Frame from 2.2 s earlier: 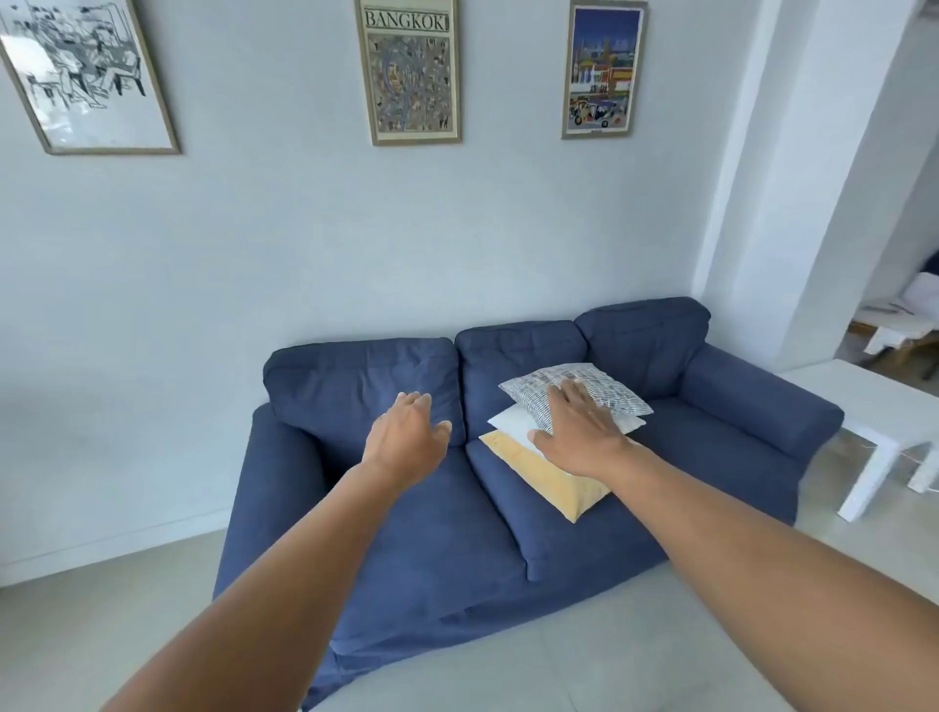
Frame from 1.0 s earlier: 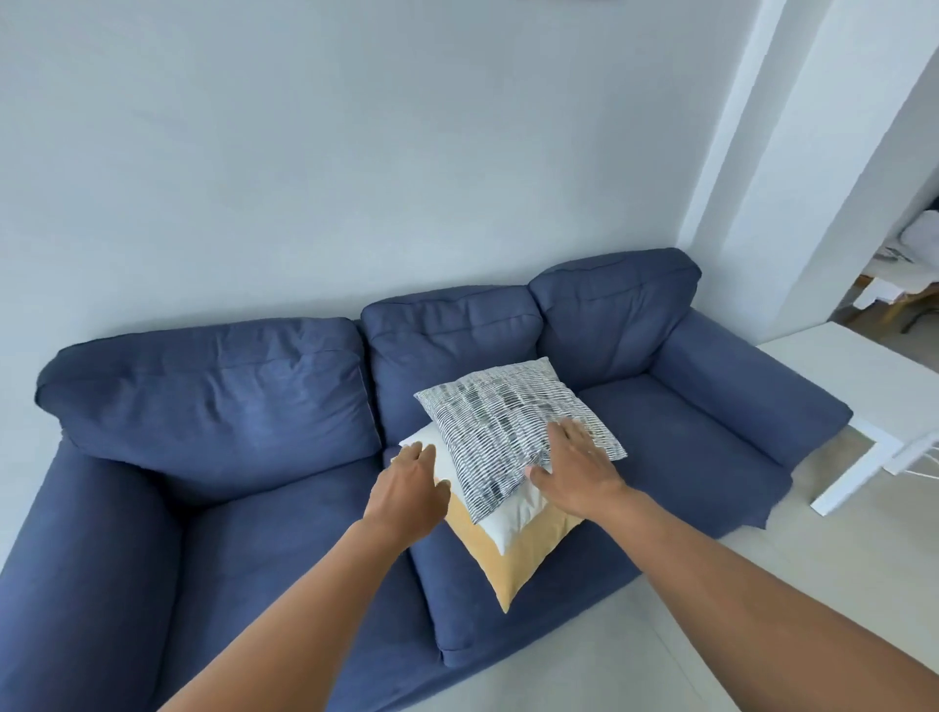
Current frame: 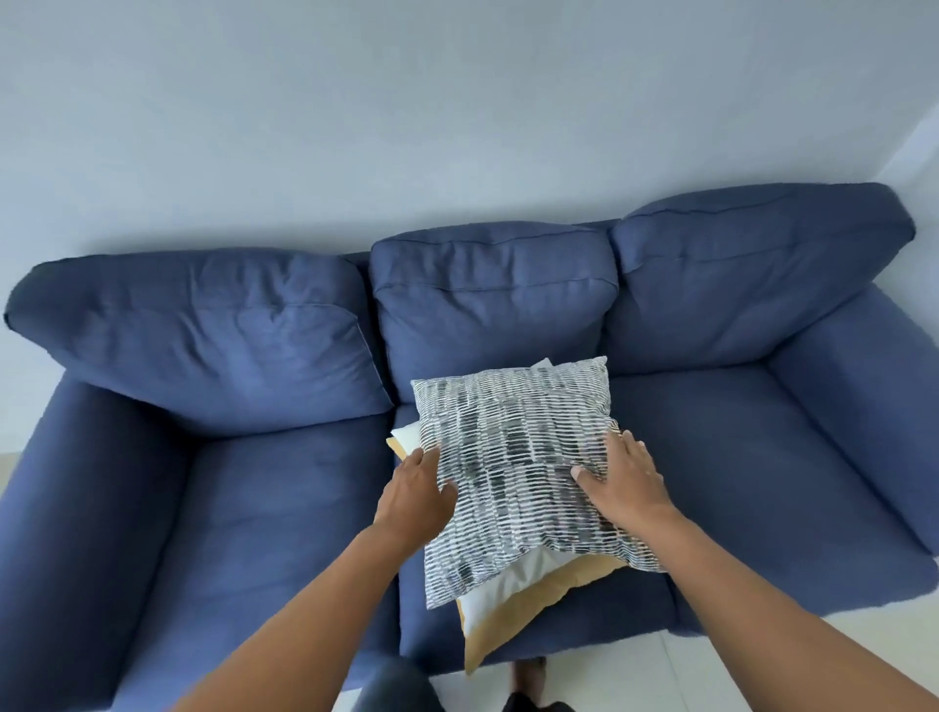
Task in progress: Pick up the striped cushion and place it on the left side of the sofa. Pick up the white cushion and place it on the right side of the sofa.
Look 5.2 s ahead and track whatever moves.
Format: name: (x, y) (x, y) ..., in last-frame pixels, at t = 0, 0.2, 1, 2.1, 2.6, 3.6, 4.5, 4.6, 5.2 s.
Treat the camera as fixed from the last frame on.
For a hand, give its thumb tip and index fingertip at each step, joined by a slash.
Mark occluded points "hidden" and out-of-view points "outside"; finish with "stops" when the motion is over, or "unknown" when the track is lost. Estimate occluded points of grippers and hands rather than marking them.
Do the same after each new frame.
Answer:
black-and-white striped cushion: (521, 473) (522, 468) (369, 447) (200, 413) (248, 421) stops
left hand: (452, 481)/(437, 452) (454, 492)/(441, 473) (261, 466)/(262, 494) (59, 421)/(76, 410) (169, 400)/(172, 411) (207, 433)/(206, 410) (373, 534)/(368, 489) (399, 541)/(391, 499) (432, 503)/(417, 479)
right hand: (573, 465)/(609, 432) (574, 459)/(598, 458) (421, 366)/(425, 356) (229, 390)/(228, 388) (261, 393)/(266, 395) (281, 419)/(320, 404) (490, 549)/(534, 522) (521, 555)/(563, 526) (560, 520)/(593, 495)

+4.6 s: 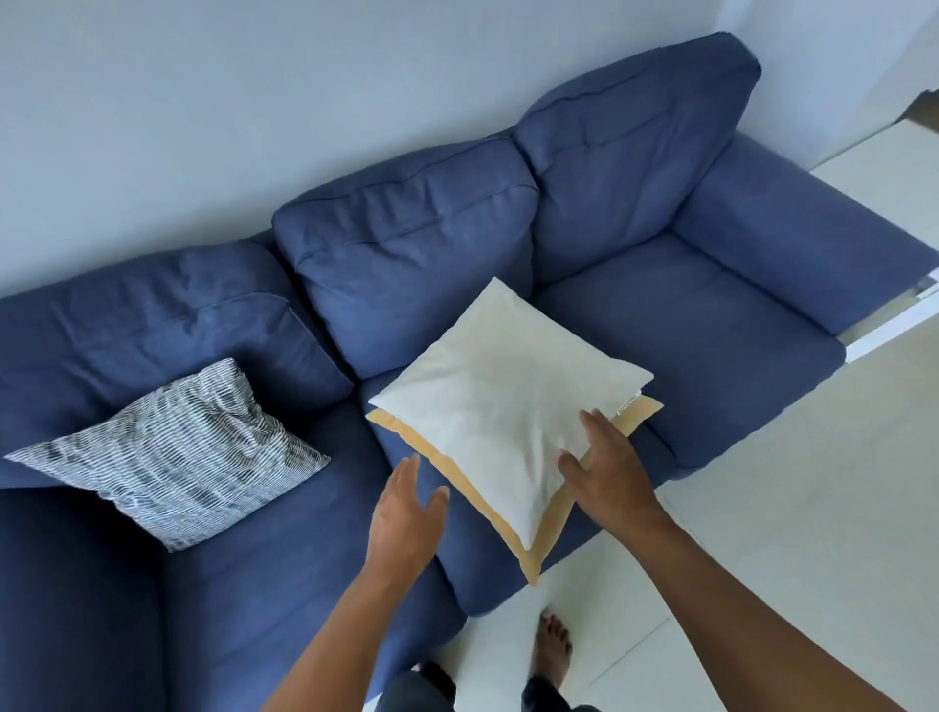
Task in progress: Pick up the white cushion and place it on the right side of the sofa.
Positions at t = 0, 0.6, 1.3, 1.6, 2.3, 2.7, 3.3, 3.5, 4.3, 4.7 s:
white cushion: (508, 399) (508, 399) (506, 403) (519, 394) (588, 314) (671, 248) (758, 220) (744, 218) (652, 197) (635, 215)
left hand: (441, 485)/(412, 453) (452, 442)/(425, 429) (462, 409)/(462, 421) (492, 386)/(482, 400) (568, 312)/(555, 311) (677, 252)/(649, 251) (792, 200)/(754, 197) (759, 195)/(735, 195) (665, 180)/(653, 180) (650, 207)/(638, 212)
right hand: (561, 448)/(585, 409) (577, 408)/(595, 377) (534, 332)/(569, 327) (536, 327)/(545, 342) (659, 274)/(652, 271) (772, 217)/(767, 209) (872, 165)/(876, 152) (853, 160)/(856, 149) (722, 155)/(720, 147) (702, 176)/(698, 180)

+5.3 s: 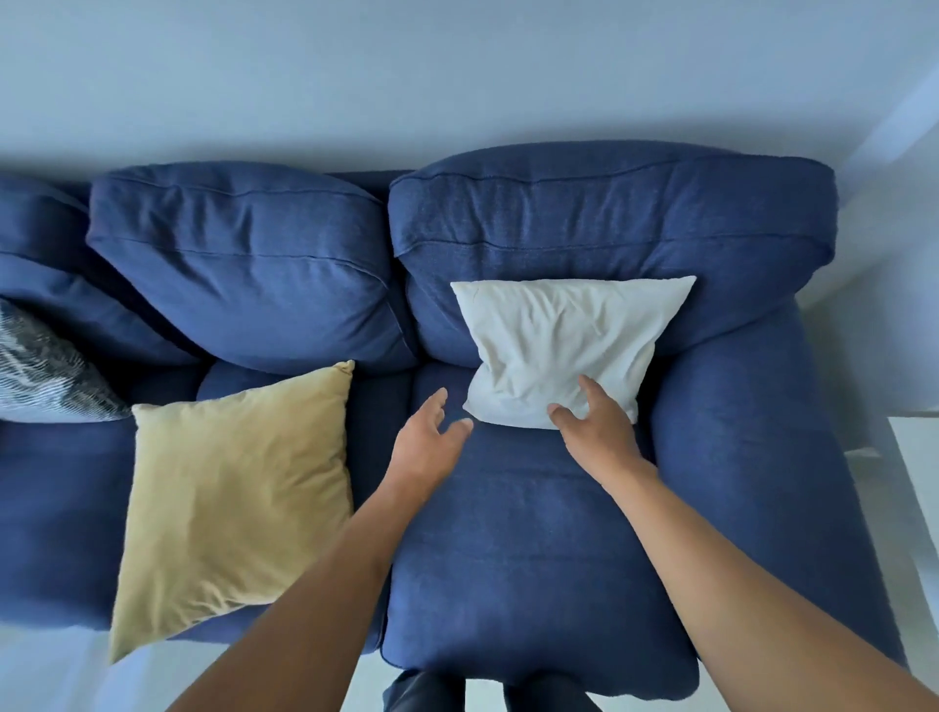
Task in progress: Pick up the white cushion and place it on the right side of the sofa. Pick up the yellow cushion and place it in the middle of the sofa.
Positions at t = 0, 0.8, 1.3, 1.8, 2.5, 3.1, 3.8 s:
yellow cushion: (238, 496) (238, 496) (238, 496) (238, 496) (231, 497) (181, 398) (240, 380)
left hand: (459, 427)/(434, 397) (127, 711)/(136, 680) outside/(6, 686) (41, 572)/(50, 575) (139, 487)/(152, 496) (69, 456)/(93, 429) (149, 399)/(155, 384)
right hand: (548, 406)/(574, 376) (233, 633)/(276, 560) (148, 627)/(201, 563) (189, 506)/(244, 471) (244, 433)/(285, 454) (145, 408)/(221, 390) (255, 375)/(303, 397)

